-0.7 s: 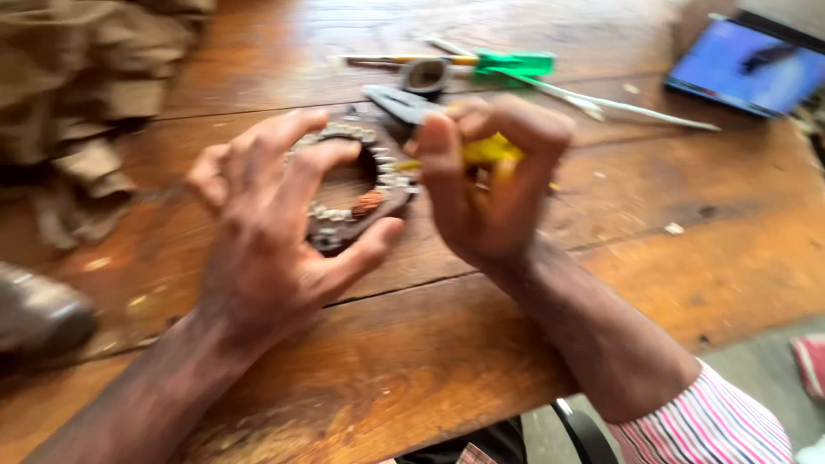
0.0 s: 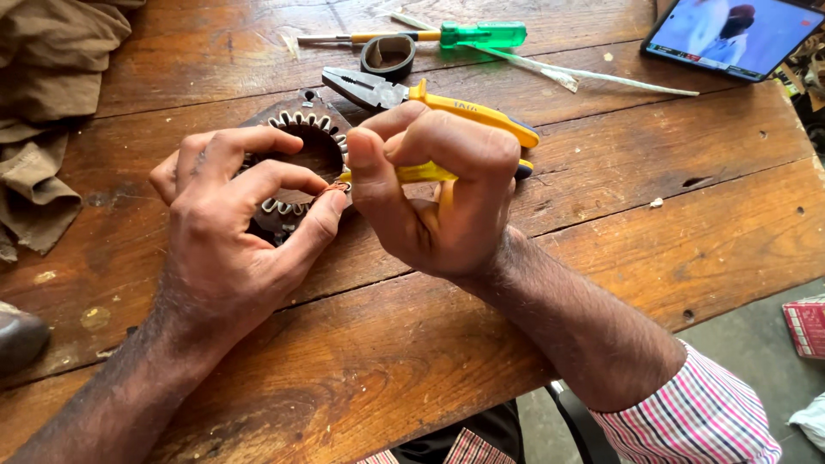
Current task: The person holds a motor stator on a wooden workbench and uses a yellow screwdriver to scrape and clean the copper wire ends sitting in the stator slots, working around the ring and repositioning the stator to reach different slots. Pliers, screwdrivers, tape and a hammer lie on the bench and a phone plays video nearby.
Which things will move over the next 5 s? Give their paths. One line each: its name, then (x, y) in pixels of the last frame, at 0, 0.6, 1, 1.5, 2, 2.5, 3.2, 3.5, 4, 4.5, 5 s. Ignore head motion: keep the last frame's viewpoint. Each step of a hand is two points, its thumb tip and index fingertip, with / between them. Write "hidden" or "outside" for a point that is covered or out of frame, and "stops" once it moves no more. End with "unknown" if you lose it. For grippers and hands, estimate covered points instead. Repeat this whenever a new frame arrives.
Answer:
yellow-handled screwdriver: (419, 171) (417, 172) (413, 174) (401, 177) (393, 170) (401, 113) (383, 111) (449, 91) (448, 118) (471, 125) (415, 153)
left hand: (344, 208)/(322, 192) (344, 197)/(327, 194) (333, 207)/(313, 196) (348, 213)/(315, 176) (336, 202)/(321, 182) (357, 219)/(319, 155) (370, 223)/(305, 114) (371, 225)/(302, 114) (374, 231)/(302, 115) (378, 232)/(304, 115) (380, 225)/(301, 105)
right hand: (349, 141)/(397, 166) (349, 143)/(393, 173) (349, 153)/(399, 139) (342, 159)/(393, 139) (332, 173)/(400, 130) (351, 139)/(440, 14) (352, 135)/(407, 63) (369, 103)/(440, 36) (350, 105)/(395, 47) (345, 141)/(413, 78) (320, 138)/(391, 87)

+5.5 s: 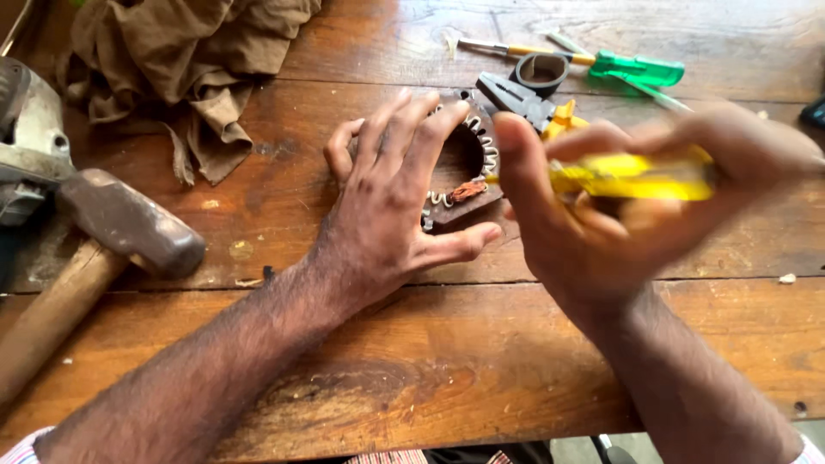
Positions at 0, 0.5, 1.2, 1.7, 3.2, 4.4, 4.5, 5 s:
yellow-handled screwdriver: (606, 177) (652, 147) (620, 147) (563, 167) (548, 197) (555, 204) (552, 210) (564, 232)
left hand: (498, 239)/(458, 108) (499, 240)/(458, 107) (496, 240)/(458, 112) (488, 225)/(457, 190) (480, 215)/(463, 205) (473, 213)/(432, 103) (473, 212)/(432, 104) (482, 222)/(447, 120)
right hand: (503, 141)/(601, 127) (547, 92)/(646, 104) (528, 109)/(608, 94) (497, 147)/(574, 119) (489, 164)/(547, 137) (504, 168)/(554, 144) (496, 175)/(548, 152) (500, 182)/(562, 161)

